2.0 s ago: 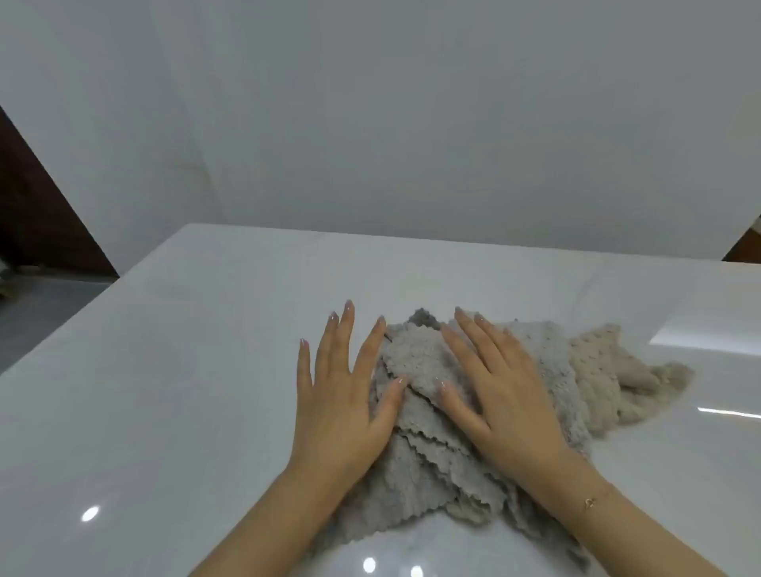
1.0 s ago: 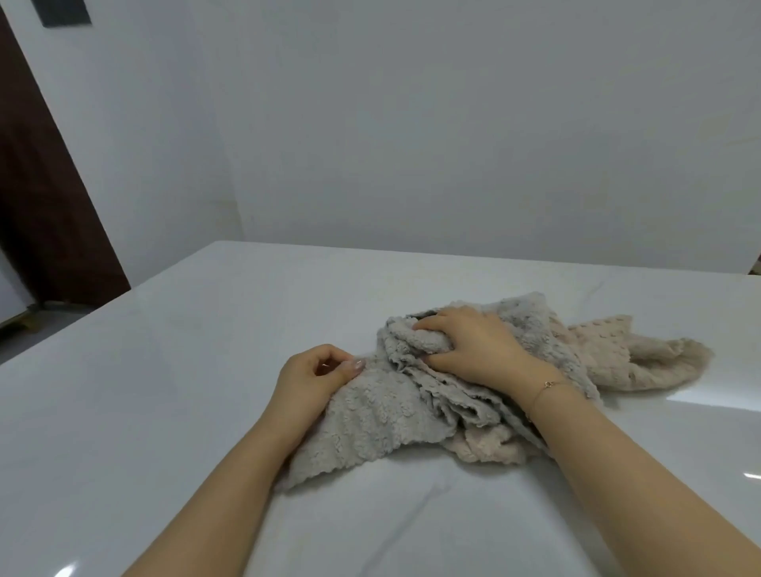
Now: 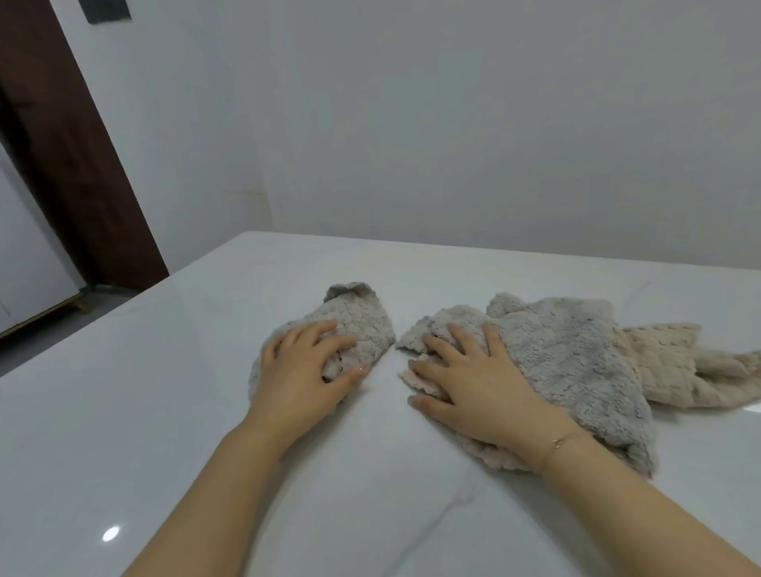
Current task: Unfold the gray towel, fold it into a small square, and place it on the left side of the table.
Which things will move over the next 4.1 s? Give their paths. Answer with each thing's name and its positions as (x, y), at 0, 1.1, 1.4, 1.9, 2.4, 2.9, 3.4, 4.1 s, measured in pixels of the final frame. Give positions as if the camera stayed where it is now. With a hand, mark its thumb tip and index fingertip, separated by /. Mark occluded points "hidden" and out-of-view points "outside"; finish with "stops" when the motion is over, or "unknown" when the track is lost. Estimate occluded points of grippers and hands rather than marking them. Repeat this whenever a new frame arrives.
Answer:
gray textured towel: (333, 333) (281, 390) (295, 384) (285, 393) (277, 426) (280, 422) (285, 400) (251, 402)
pile of gray and beige towels: (559, 387) (602, 370) stops
left hand: (363, 362)/(360, 338) (291, 403)/(302, 371) (297, 403)/(289, 396) (274, 353)/(273, 352) (272, 355)/(285, 351) (278, 375)/(288, 334) (255, 355)/(264, 321) (280, 415)/(287, 411)
right hand: (408, 391)/(405, 352) (380, 345)/(369, 324) (389, 360)/(371, 344) (414, 368)/(394, 336) (406, 362)/(380, 350) (380, 378)/(387, 322) (375, 323)/(376, 295) (279, 541)/(293, 477)

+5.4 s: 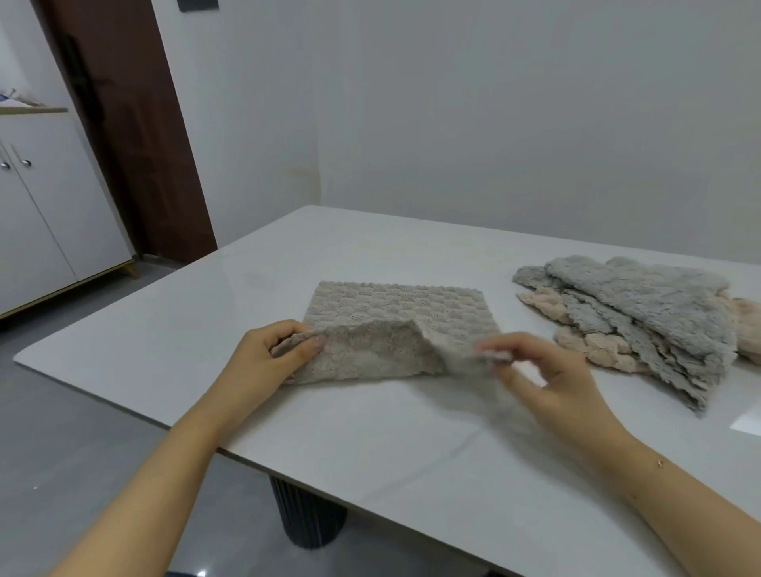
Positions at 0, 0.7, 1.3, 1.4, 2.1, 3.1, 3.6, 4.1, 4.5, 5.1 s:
gray textured towel: (396, 331) (399, 347) (414, 357) (417, 352) (408, 346) (408, 338) (418, 342) (409, 343) (400, 341) (398, 335)
left hand: (324, 340)/(326, 351) (331, 361)/(325, 376) (354, 303)/(348, 319) (363, 292)/(357, 305) (334, 298)/(335, 306) (323, 274)/(316, 269) (406, 323)/(404, 298) (359, 308)/(360, 292) (347, 282)/(321, 304) (335, 309)/(328, 306)
right hand: (484, 360)/(473, 354) (515, 372)/(529, 384) (524, 327)/(523, 344) (516, 327)/(520, 339) (498, 309)/(504, 322) (502, 295)/(507, 288) (440, 331)/(456, 300) (464, 331)/(482, 304) (468, 331)/(485, 303) (463, 333)/(486, 318)

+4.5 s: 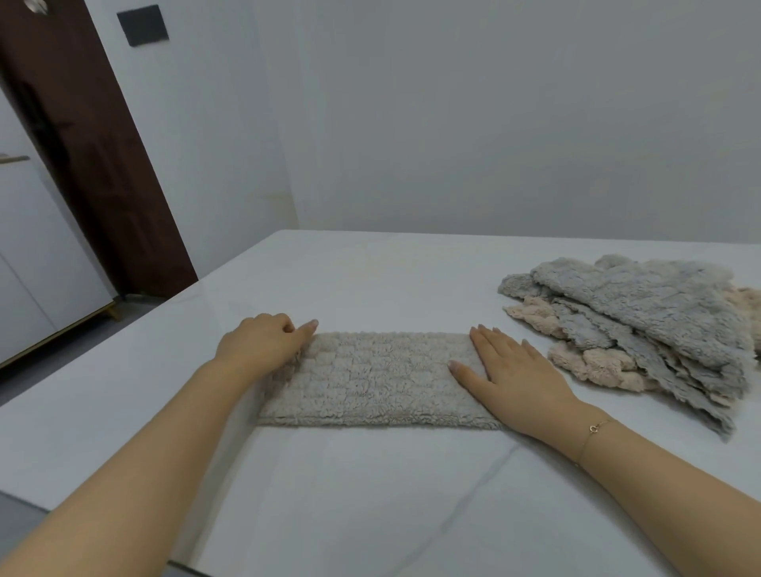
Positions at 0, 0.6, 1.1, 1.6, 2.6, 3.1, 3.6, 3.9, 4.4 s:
gray textured towel: (380, 378) (377, 372) (386, 379) (385, 379) (383, 312) (407, 348) (411, 424) (414, 421) (415, 419)
left hand: (315, 319)/(289, 347) (303, 352)/(296, 349) (275, 320)/(266, 341) (350, 355)/(320, 341) (336, 270)/(322, 252) (363, 385)/(355, 337) (354, 417)/(332, 414) (366, 358)/(354, 346) (367, 361)/(374, 340)
right hand: (453, 363)/(470, 325) (447, 366)/(473, 342) (446, 341)/(469, 359) (385, 346)/(423, 334) (413, 260)/(420, 240) (473, 365)/(464, 321) (508, 407)/(491, 404) (456, 354)/(452, 343) (450, 371)/(451, 365)

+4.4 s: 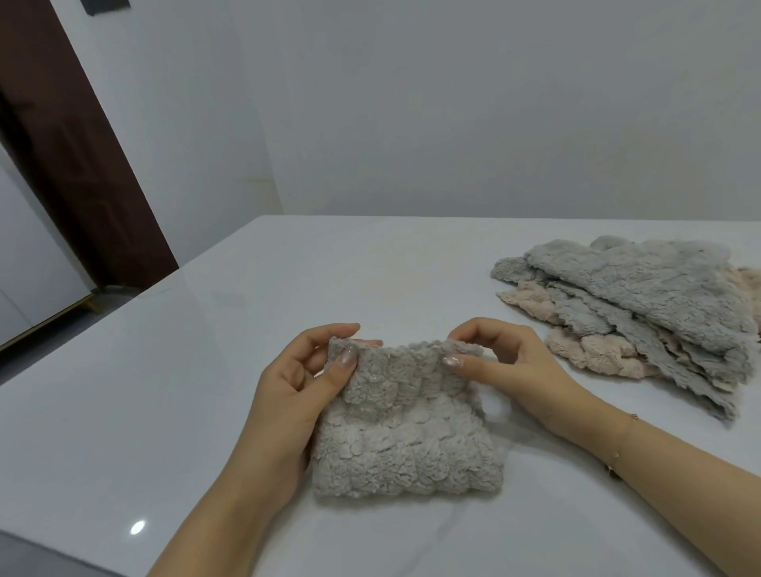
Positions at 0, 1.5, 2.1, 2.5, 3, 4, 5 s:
gray textured towel: (407, 419) (407, 409) (426, 413) (411, 409) (424, 343) (204, 271) (211, 288)
left hand: (353, 359)/(361, 335) (359, 368)/(346, 330) (408, 391)/(395, 344) (352, 346)/(335, 362) (383, 328)/(359, 279) (178, 296)/(176, 283) (169, 289)/(169, 296)
right hand: (443, 367)/(444, 359) (467, 304)/(464, 320) (439, 394)/(453, 352) (462, 335)/(471, 352) (469, 328)/(472, 277) (243, 244)/(245, 255) (268, 263)/(287, 255)

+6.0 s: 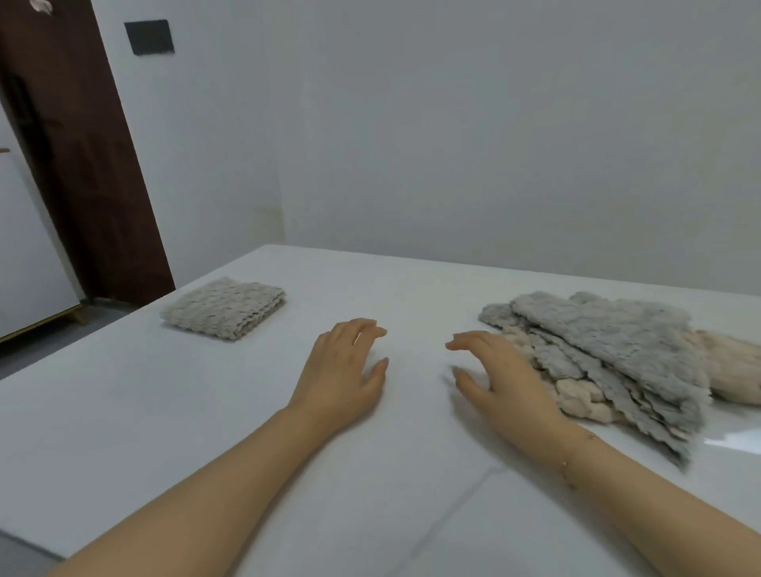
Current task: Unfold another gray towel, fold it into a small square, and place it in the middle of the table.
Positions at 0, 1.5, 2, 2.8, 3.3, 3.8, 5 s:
gray textured towel: (624, 339) (537, 326) (506, 349) (443, 342) (464, 301) (422, 261) (384, 231)
left hand: (383, 361)/(381, 337) (439, 306)/(426, 277) (427, 297)/(438, 305) (398, 282)/(409, 291) (398, 297)/(404, 295) (356, 192)/(346, 199) (293, 133)/(279, 123)
right hand: (455, 368)/(444, 347) (508, 270)/(502, 273) (504, 284)/(488, 282) (421, 238)/(418, 261) (484, 169)/(475, 219) (521, 175)/(513, 176) (528, 160)/(524, 160)

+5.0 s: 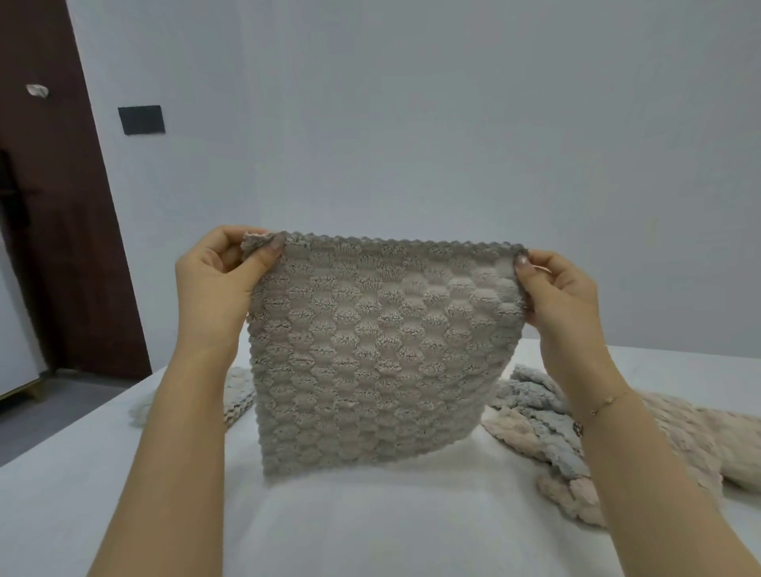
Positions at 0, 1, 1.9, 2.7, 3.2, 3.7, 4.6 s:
gray textured towel: (380, 345) (390, 461) (385, 493) (378, 499) (381, 500) (387, 502) (391, 506)
left hand: (283, 239)/(269, 231) (319, 370)/(316, 367) (274, 481)/(268, 478) (277, 512)/(259, 523) (274, 524)/(270, 476) (268, 500)/(272, 503) (268, 558)/(277, 548)
right hand: (516, 256)/(512, 258) (464, 366)/(462, 369) (498, 494)/(495, 495) (489, 557)/(458, 514) (490, 536)/(476, 519) (498, 523)/(496, 516) (527, 553)/(522, 552)

